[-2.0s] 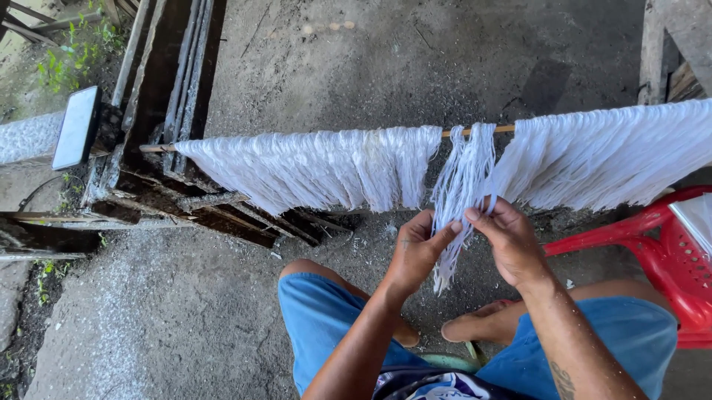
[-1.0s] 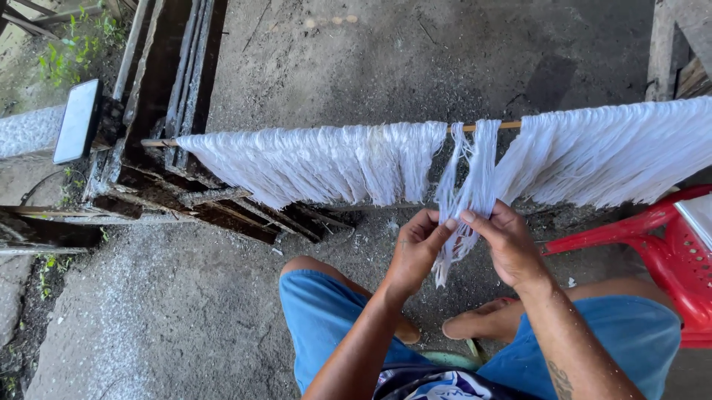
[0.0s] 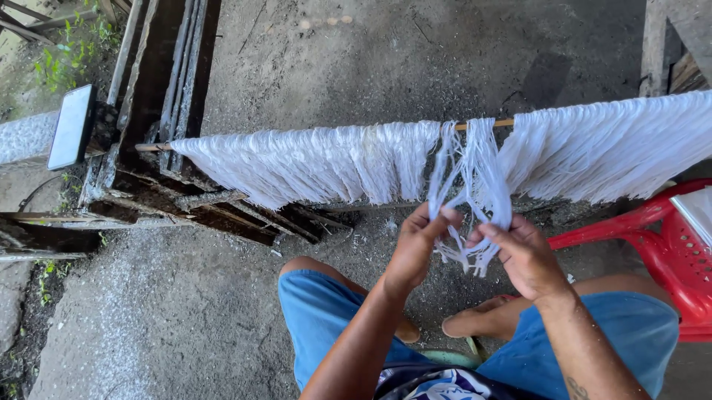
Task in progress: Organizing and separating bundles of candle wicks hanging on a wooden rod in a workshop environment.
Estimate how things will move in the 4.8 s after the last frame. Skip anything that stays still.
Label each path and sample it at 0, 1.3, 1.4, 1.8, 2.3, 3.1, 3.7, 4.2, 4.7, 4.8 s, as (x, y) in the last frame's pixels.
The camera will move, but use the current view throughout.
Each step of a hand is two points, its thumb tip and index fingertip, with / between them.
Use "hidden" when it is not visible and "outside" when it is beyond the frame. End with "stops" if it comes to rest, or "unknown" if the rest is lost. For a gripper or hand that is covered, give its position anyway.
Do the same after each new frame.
small bundle of white candle wicks: (476, 183) (464, 193) (463, 192) (471, 183) (465, 185) (480, 187) (465, 189) (482, 193) (465, 197) (464, 196)
left hand: (451, 213)/(455, 215) (463, 223)/(462, 231) (451, 225)/(447, 231) (426, 225)/(427, 233) (443, 223)/(441, 224) (435, 208)/(437, 212) (451, 248)/(449, 246) (402, 226)/(404, 221) (438, 256)/(434, 253) (440, 257)/(436, 253)
right hand: (485, 228)/(482, 228) (477, 210)/(462, 202) (458, 213)/(455, 209) (485, 213)/(479, 215) (444, 215)/(448, 215) (480, 210)/(486, 208) (434, 223)/(434, 219) (478, 216)/(479, 219) (440, 242)/(435, 239) (437, 244)/(437, 244)

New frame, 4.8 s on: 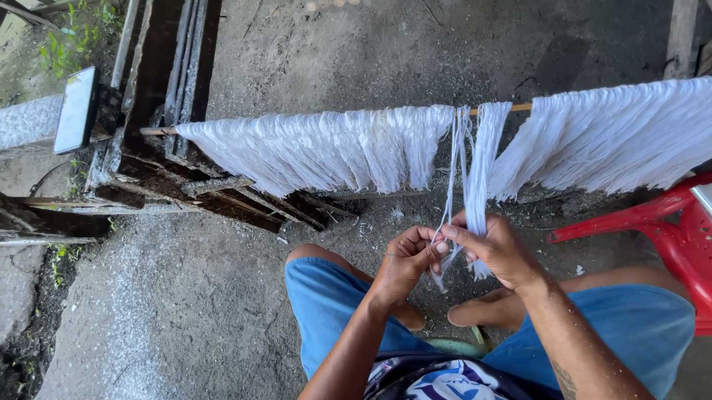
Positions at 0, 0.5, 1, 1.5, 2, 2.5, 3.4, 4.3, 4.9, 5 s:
small bundle of white candle wicks: (476, 183) (489, 183) (556, 165) hidden hidden hidden hidden hidden hidden hidden
small bundle of white candle wicks: hidden hidden hidden (438, 124) (483, 138) (505, 161) (507, 193) (486, 179) (464, 182) (461, 182)
left hand: (450, 246)/(445, 241) (445, 260)/(459, 267) (423, 208)/(424, 211) (425, 129)/(433, 97) (450, 133)/(432, 112) (430, 137)/(427, 116) (451, 173)/(456, 169) (449, 188)/(455, 187) (460, 232)/(472, 249) (458, 235)/(470, 249)
right hand: (447, 232)/(446, 233) (477, 218)/(466, 233) (575, 225)/(571, 241) (437, 134)/(438, 119) (469, 126)/(475, 128) (494, 179)/(481, 191) (497, 250)/(478, 264) (533, 186)/(522, 193) (479, 196)/(470, 207) (484, 199)/(472, 212)

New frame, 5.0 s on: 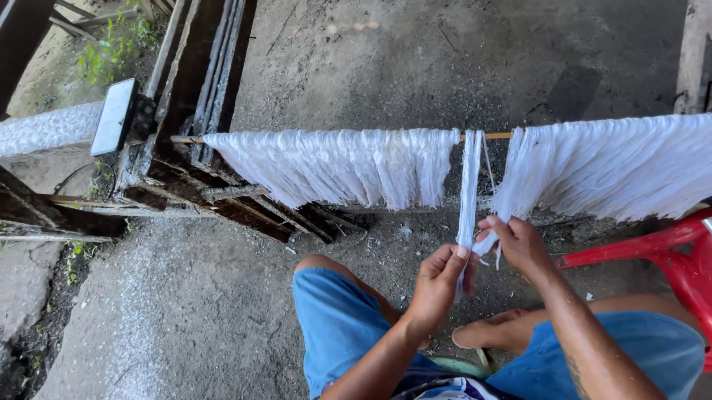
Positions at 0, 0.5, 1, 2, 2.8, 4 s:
small bundle of white candle wicks: (469, 200) (510, 197) (477, 180) (472, 194) (485, 189) (472, 189)
left hand: (465, 251)/(476, 265) (519, 220)/(515, 218) (456, 203)/(456, 203) (457, 239)/(459, 240) (495, 221)/(492, 227) (475, 217)/(482, 227)
right hand: (491, 218)/(479, 230) (507, 227)/(494, 225) (540, 212)/(531, 215) (521, 243)/(505, 243) (519, 219)/(517, 218) (558, 222)/(554, 224)

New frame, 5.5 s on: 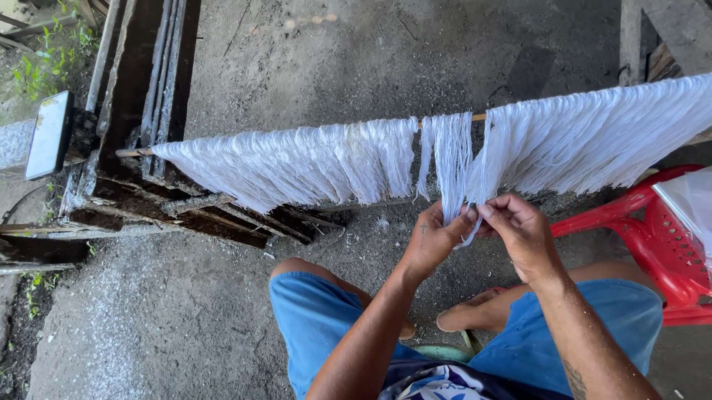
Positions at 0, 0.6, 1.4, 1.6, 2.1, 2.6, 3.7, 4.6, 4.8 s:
small bundle of white candle wicks: (453, 172) (448, 179) (424, 173) (429, 180) (435, 168) (433, 184) (444, 171) (443, 180) (446, 179)
left hand: (478, 213)/(471, 219) (455, 214)/(463, 219) (420, 204)/(424, 204) (424, 216)/(428, 218) (445, 180)/(443, 200) (437, 224)/(442, 232) (454, 193)/(452, 196) (438, 233)/(440, 232) (436, 220)/(438, 224)
right hand: (484, 209)/(484, 209) (500, 204)/(497, 204) (486, 199)/(482, 204) (476, 209)/(474, 210) (475, 201)/(474, 196) (462, 200)/(453, 200) (459, 187)/(459, 188) (438, 209)/(441, 214) (448, 216)/(453, 220)

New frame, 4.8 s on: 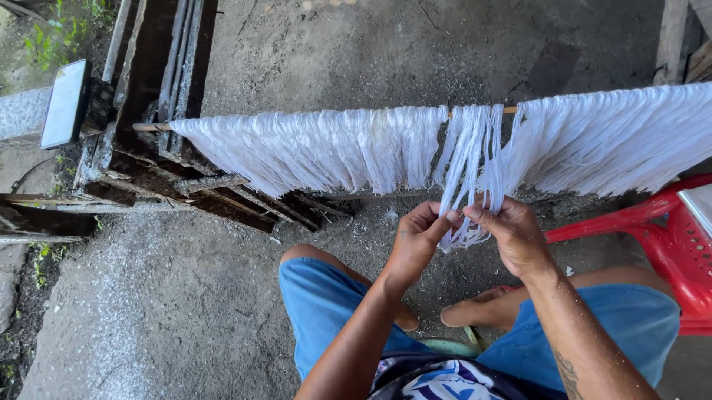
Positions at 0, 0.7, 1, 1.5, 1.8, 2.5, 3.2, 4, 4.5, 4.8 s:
small bundle of white candle wicks: (471, 172) (470, 181) (467, 182) (468, 181) (469, 177) (468, 183) (476, 180) (479, 182) (490, 183) (480, 189)
left hand: (458, 214)/(459, 217) (459, 238)/(455, 237) (449, 239)/(444, 240) (446, 245)/(439, 249) (462, 248)/(455, 248) (434, 227)/(436, 224) (439, 227)/(442, 230) (441, 236)/(440, 237) (432, 239)/(436, 235) (460, 231)/(467, 229)
right hand: (469, 210)/(474, 214) (459, 229)/(458, 230) (467, 232)/(467, 230) (484, 212)/(486, 216) (456, 218)/(457, 221) (464, 225)/(464, 227) (457, 224)/(462, 229) (459, 226)/(460, 228) (478, 217)/(478, 216) (472, 237)/(463, 254)

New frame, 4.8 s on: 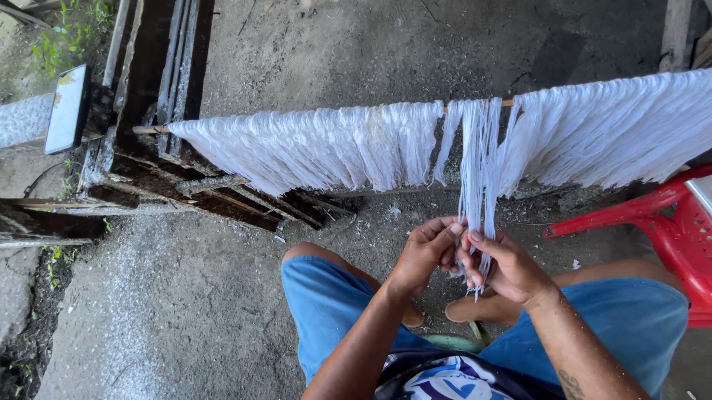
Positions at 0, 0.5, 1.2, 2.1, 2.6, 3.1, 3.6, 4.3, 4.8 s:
small bundle of white candle wicks: (478, 183) (495, 180) hidden hidden hidden hidden hidden hidden hidden
small bundle of white candle wicks: hidden hidden (447, 138) (468, 169) (460, 171) (459, 171) (453, 176) (454, 172) (454, 178)
left hand: (458, 226)/(466, 223) (470, 276)/(476, 295) (437, 116)/(443, 98) (429, 186)/(439, 176) (461, 206)/(460, 206) (448, 217)/(458, 220) (446, 217)/(438, 218) (464, 227)/(454, 231) (460, 232)/(454, 235)
right hand: (471, 232)/(463, 249) (507, 226)/(488, 245) (482, 161)/(480, 139) (513, 192)/(513, 189) (475, 217)/(474, 212) (490, 206)/(473, 214) (460, 249)/(450, 253) (465, 215)/(463, 210) (466, 219)/(461, 216)

